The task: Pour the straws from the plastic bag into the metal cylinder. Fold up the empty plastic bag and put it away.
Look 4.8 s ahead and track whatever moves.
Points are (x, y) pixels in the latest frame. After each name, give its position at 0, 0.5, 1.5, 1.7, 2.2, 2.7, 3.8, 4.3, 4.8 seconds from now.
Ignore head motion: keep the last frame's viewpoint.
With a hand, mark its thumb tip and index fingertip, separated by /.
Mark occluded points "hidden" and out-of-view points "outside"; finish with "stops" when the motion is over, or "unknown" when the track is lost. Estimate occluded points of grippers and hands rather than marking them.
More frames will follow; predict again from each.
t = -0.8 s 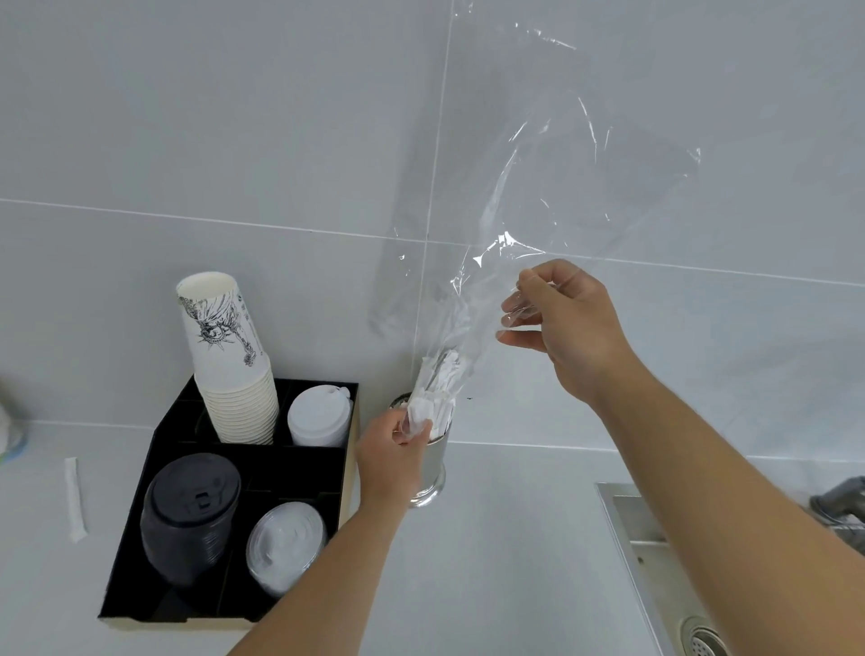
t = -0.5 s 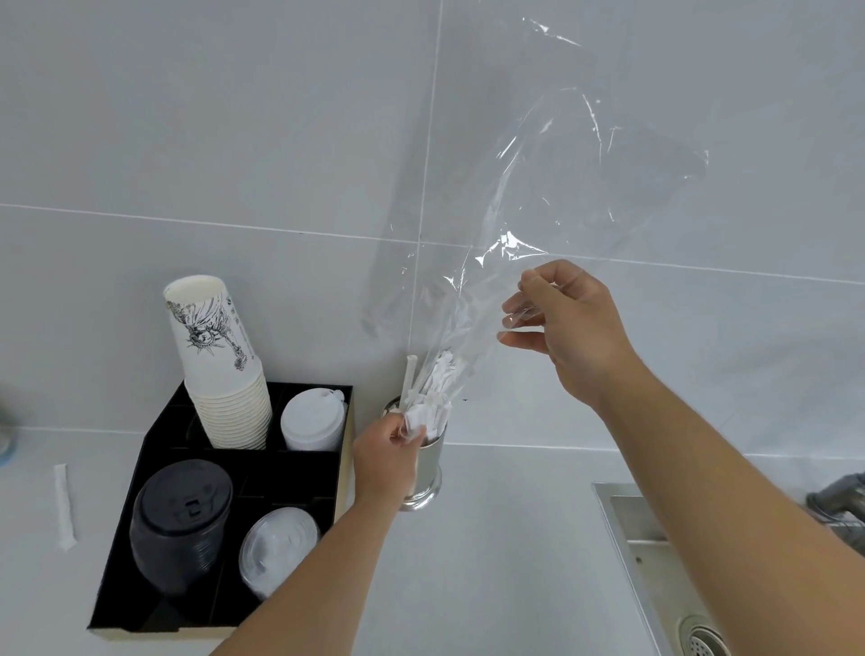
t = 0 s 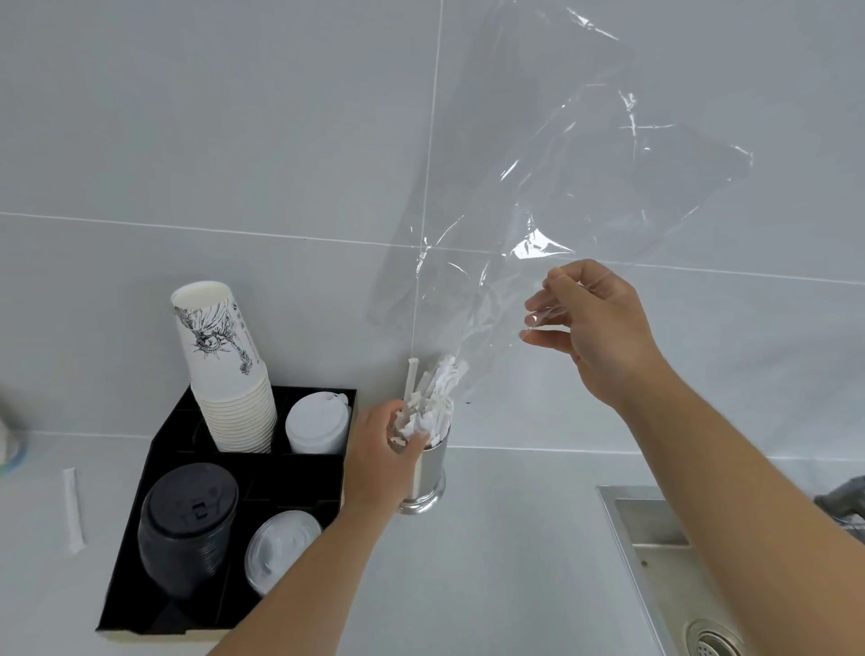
clear plastic bag: (561, 189) (593, 205) (583, 472) (562, 494) (513, 585) outside outside outside outside
left hand: (426, 434)/(410, 409) (415, 446)/(413, 437) (505, 472)/(513, 474) (501, 505)/(506, 505) (477, 615)/(477, 621) outside outside outside outside
right hand: (546, 275)/(544, 289) (578, 287)/(574, 300) (635, 447)/(616, 451) (692, 474)/(669, 459) (705, 612)/(697, 609) outside outside outside outside

